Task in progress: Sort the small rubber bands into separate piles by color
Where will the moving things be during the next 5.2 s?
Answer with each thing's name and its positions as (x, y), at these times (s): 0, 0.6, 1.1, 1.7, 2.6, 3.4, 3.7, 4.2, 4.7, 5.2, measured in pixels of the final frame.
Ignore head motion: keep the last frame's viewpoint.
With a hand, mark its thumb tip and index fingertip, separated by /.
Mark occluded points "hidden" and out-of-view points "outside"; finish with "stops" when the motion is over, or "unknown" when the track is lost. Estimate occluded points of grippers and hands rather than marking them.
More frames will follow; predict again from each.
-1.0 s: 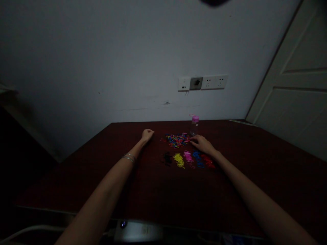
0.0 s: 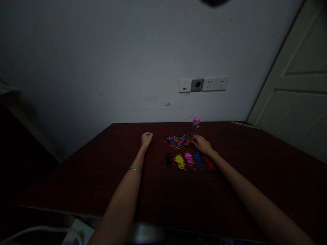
pink rubber band: (192, 141) (192, 140) (191, 140) (191, 141) (190, 142) (188, 149) (187, 151) hidden hidden hidden
left hand: (152, 134)/(153, 135) (152, 134)/(153, 136) (153, 135)/(154, 136) (153, 135)/(154, 136) (153, 135)/(154, 136) (154, 136)/(155, 137) (155, 136)/(155, 138) (161, 141)/(160, 139) stops
right hand: (192, 141)/(192, 142) (192, 139)/(192, 141) (192, 139)/(193, 141) (192, 141)/(193, 141) (191, 142)/(194, 139) (188, 151)/(188, 149) (189, 152)/(187, 151) (190, 148)/(188, 148) (198, 141)/(197, 142) (202, 140)/(201, 140)

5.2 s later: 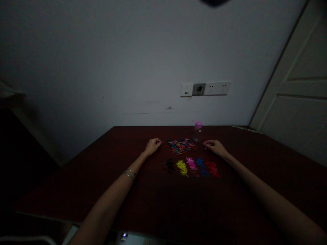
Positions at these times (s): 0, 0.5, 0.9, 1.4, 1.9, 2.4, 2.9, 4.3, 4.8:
pink rubber band: (161, 143) (174, 142) (189, 157) hidden hidden hidden hidden hidden hidden
left hand: (161, 143)/(162, 144) (173, 142)/(174, 143) (189, 157)/(188, 158) (180, 142)/(180, 144) (149, 130)/(152, 133) (148, 131)/(152, 134) (153, 133)/(155, 136) stops
right hand: (205, 145)/(203, 145) (205, 145)/(204, 146) (205, 145)/(204, 146) (205, 145)/(203, 146) (205, 145)/(203, 146) (204, 145)/(203, 146) (195, 150)/(198, 149) (197, 144)/(196, 145) (193, 146)/(193, 149)

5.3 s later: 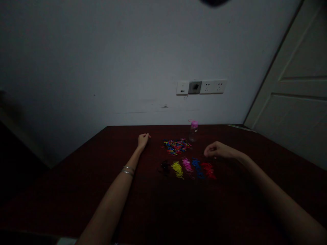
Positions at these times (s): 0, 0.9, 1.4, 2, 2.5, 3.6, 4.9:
red rubber band: hidden hidden (161, 147) (162, 148) (164, 139) (210, 162) hidden
left hand: (149, 134)/(151, 138) (152, 136)/(153, 139) (159, 146)/(159, 145) (161, 147)/(162, 147) (164, 138)/(164, 139) (208, 160)/(210, 159) (152, 134)/(154, 139)
right hand: (206, 155)/(205, 157) (207, 152)/(207, 154) (205, 151)/(206, 153) (206, 150)/(206, 152) (205, 150)/(206, 152) (207, 151)/(206, 152) (193, 146)/(193, 145)

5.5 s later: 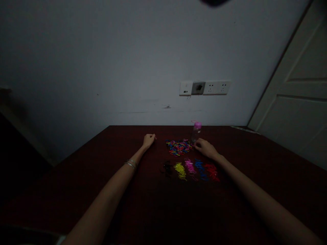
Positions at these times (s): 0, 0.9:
pink rubber band: (194, 146) (192, 164)
right hand: (195, 146)/(195, 147) (194, 164)/(194, 165)

